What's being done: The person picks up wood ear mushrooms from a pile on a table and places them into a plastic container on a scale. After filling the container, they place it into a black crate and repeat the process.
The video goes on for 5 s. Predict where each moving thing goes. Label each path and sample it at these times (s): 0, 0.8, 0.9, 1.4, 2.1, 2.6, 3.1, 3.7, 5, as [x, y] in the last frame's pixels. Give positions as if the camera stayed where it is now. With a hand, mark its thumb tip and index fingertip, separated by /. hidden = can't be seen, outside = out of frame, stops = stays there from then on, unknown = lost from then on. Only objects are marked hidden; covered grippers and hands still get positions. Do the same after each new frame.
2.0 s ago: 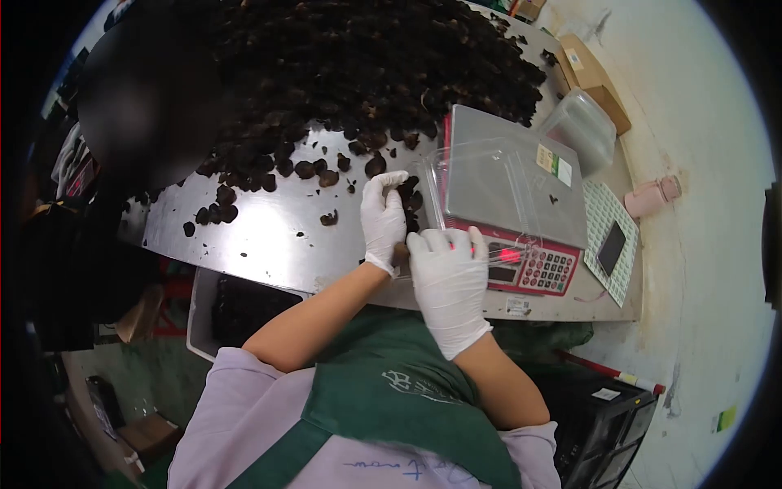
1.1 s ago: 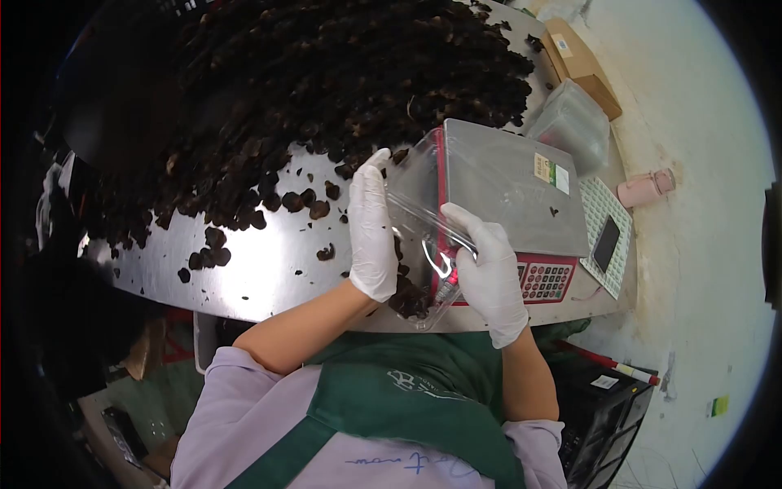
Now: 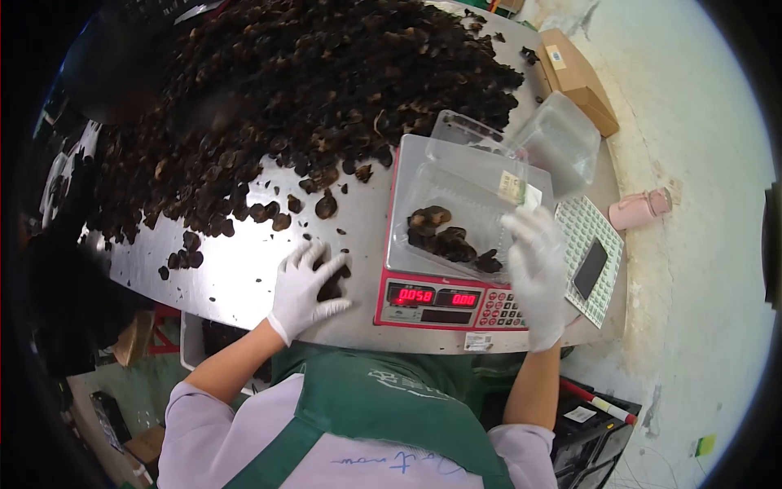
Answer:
few wood ear mushrooms: [331, 279] [475, 226] hidden hidden hidden hidden hidden hidden hidden
handful of wood ear mushrooms: hidden hidden hidden [346, 177] [392, 174] hidden hidden hidden hidden
handful of wood ear mushrooms: hidden hidden hidden hidden hidden hidden [311, 203] [312, 203] [275, 215]
left hand: [348, 305]/[342, 256] [486, 244]/[495, 201] [423, 167]/[417, 143] [348, 177]/[352, 161] [396, 160]/[410, 157] [401, 188]/[411, 168] [287, 212]/[286, 191] [309, 209]/[308, 191] [274, 202]/[278, 194]
right hand: [513, 253]/[510, 220] [489, 294]/[496, 270] [503, 293]/[514, 270] [514, 278]/[517, 260] [508, 293]/[509, 277] [517, 289]/[520, 274] [472, 260]/[473, 229] [475, 206]/[476, 203] [518, 276]/[515, 263]

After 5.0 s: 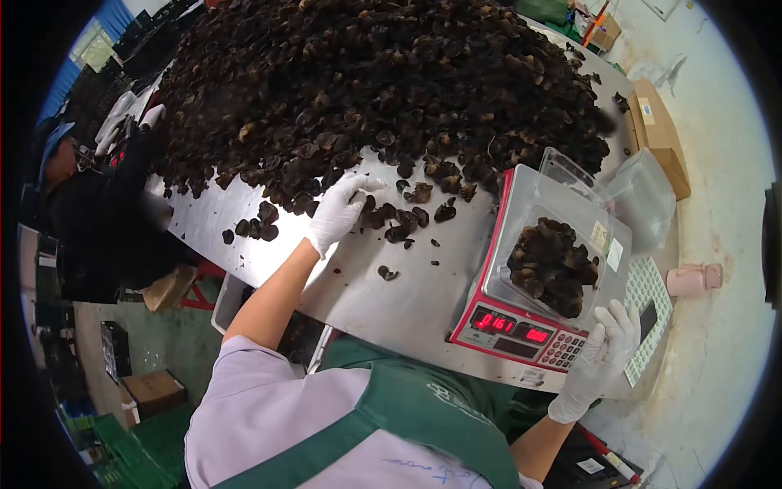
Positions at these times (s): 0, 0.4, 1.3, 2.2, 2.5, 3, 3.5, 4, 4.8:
handful of wood ear mushrooms: [370, 210] [385, 210] [442, 188] hidden hidden hidden hidden hidden hidden
left hand: [372, 197]/[378, 189] [386, 214]/[391, 199] [449, 197]/[465, 175] [525, 258]/[541, 240] [553, 299]/[583, 224] [547, 265]/[561, 215] [466, 254]/[470, 244] [539, 269]/[554, 257] [498, 216]/[505, 207]
right hand: [598, 325]/[599, 313] [591, 322]/[592, 310] [593, 331]/[596, 320] [575, 299]/[585, 290] [586, 284]/[592, 269] [616, 316]/[623, 305] [633, 279]/[626, 264] [620, 290]/[619, 275] [614, 311]/[614, 299]

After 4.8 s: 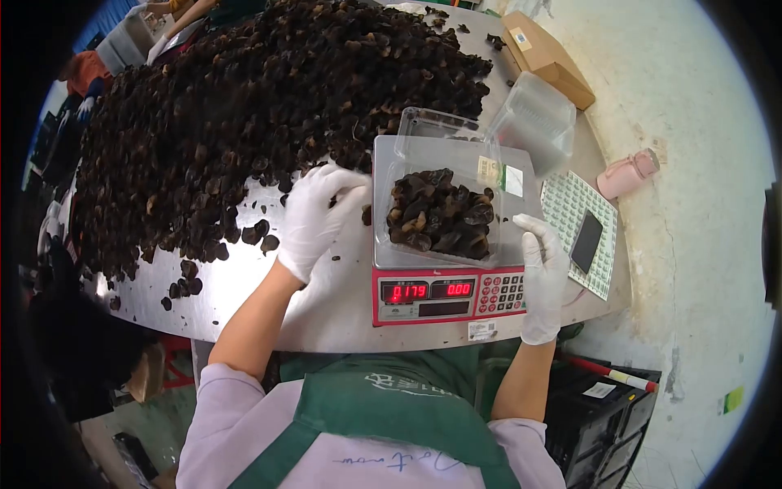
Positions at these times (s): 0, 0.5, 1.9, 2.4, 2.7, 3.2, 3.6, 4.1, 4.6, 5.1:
clear plastic clamshell container: [441, 193] [441, 193] [441, 219] [618, 353] [610, 444] hidden hidden hidden hidden hidden
clear plastic clamshell container: hidden hidden hidden hidden hidden hidden hidden [536, 130] [429, 197] [427, 192]
left hand: [357, 192]/[360, 181] [432, 174]/[446, 157] [385, 261]/[384, 242] [494, 403]/[513, 346] [437, 329]/[446, 299] [354, 318]/[365, 302] [284, 285]/[288, 271] [316, 175]/[312, 170] [219, 325]/[215, 309] [177, 300]/[153, 291]
right hand: [524, 235]/[519, 223] [535, 236]/[528, 224] [498, 256]/[500, 254] [624, 396]/[641, 356] [616, 463]/[617, 456] [644, 305]/[649, 286] [551, 149]/[551, 137] [569, 129]/[575, 118] [420, 276]/[425, 249] [336, 327]/[318, 323]

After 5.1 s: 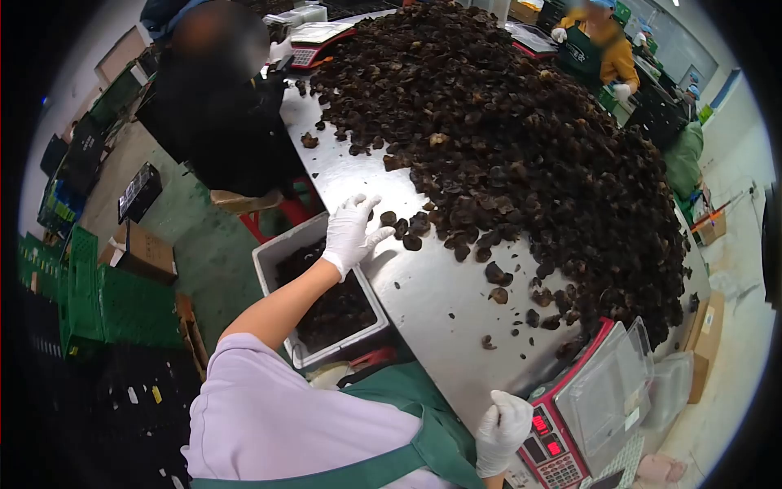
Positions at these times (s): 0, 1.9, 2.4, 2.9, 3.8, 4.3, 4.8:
handful of wood ear mushrooms: hidden hidden [621, 393] [620, 415] hidden hidden hidden
handful of wood ear mushrooms: hidden hidden hidden hidden [553, 274] [631, 402] [617, 419]

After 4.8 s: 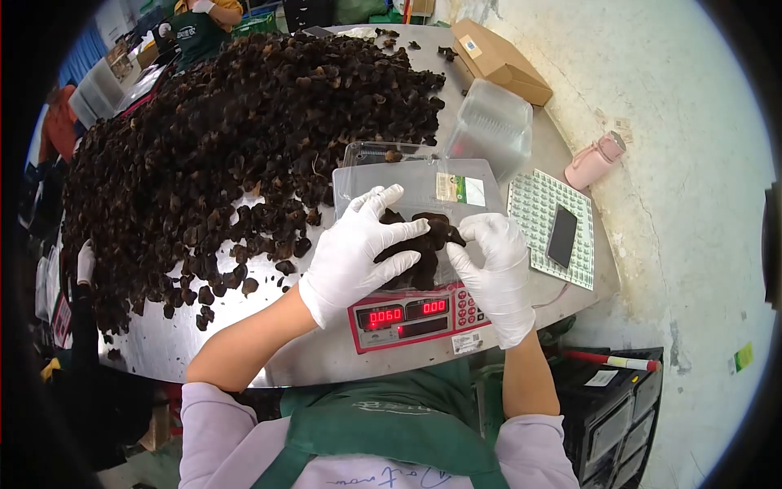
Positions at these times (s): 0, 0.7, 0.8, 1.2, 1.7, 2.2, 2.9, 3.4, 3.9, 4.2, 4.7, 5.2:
single wood ear mushroom: [453, 236] [335, 339] [336, 340] [342, 337] [347, 332] hidden hidden hidden hidden hidden hidden hidden
handful of wood ear mushrooms: hidden hidden hidden hidden hidden hidden hidden hidden hidden [226, 257] [243, 214] [189, 273]
left hand: [408, 253]/[419, 223] [323, 343]/[326, 329] [321, 346]/[325, 335] [326, 344]/[326, 338] [328, 336]/[324, 337] [275, 387]/[272, 393] [325, 271]/[330, 234] [323, 308]/[334, 290] [287, 243]/[289, 235] [215, 246]/[229, 243] [249, 218]/[238, 219] [198, 281]/[194, 277]
right hand: [452, 246]/[463, 235] [333, 344]/[338, 330] [333, 344]/[335, 330] [339, 340]/[337, 327] [344, 337]/[341, 325] [400, 297]/[403, 274] [394, 160]/[394, 151] [418, 268]/[402, 245] [449, 282]/[445, 267] [455, 276]/[449, 263] stops

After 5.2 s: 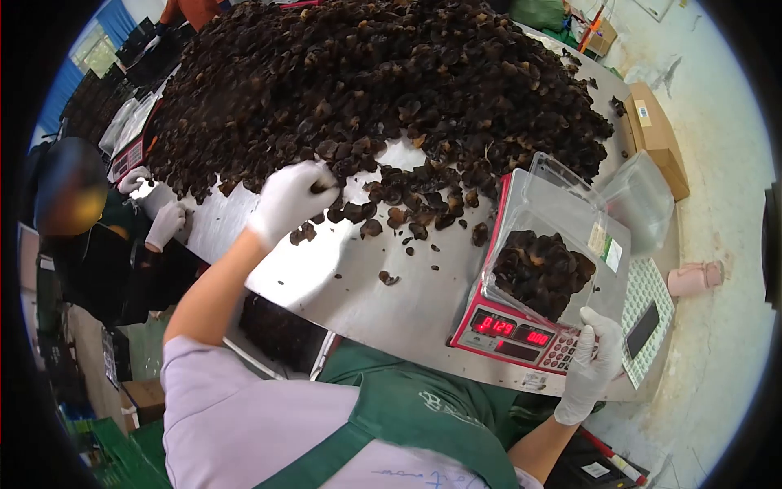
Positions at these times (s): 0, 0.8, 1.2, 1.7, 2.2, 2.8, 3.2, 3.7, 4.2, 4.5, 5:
handful of wood ear mushrooms: [321, 186] [397, 179] [365, 193] [555, 274] hidden hidden hidden hidden hidden hidden hidden
few wood ear mushrooms: hidden hidden hidden hidden hidden hidden [414, 191] [439, 198] [547, 265] hidden hidden
left hand: [329, 198]/[325, 192] [398, 180]/[402, 166] [367, 178]/[382, 172] [544, 286]/[567, 266] [564, 237]/[571, 220] [438, 217]/[442, 205] [429, 176]/[433, 178] [445, 205]/[449, 195] [545, 278]/[564, 263] [530, 264]/[542, 239] [440, 240]/[445, 236]
right hand: [584, 327]/[586, 314] [586, 342]/[589, 331] [578, 331]/[582, 319] [585, 344]/[591, 336] [563, 322]/[569, 311] [575, 323]/[579, 315] [584, 331]/[586, 324] [591, 342]/[596, 337] [586, 341]/[590, 338] [599, 340]/[603, 336] [612, 326]/[610, 317]

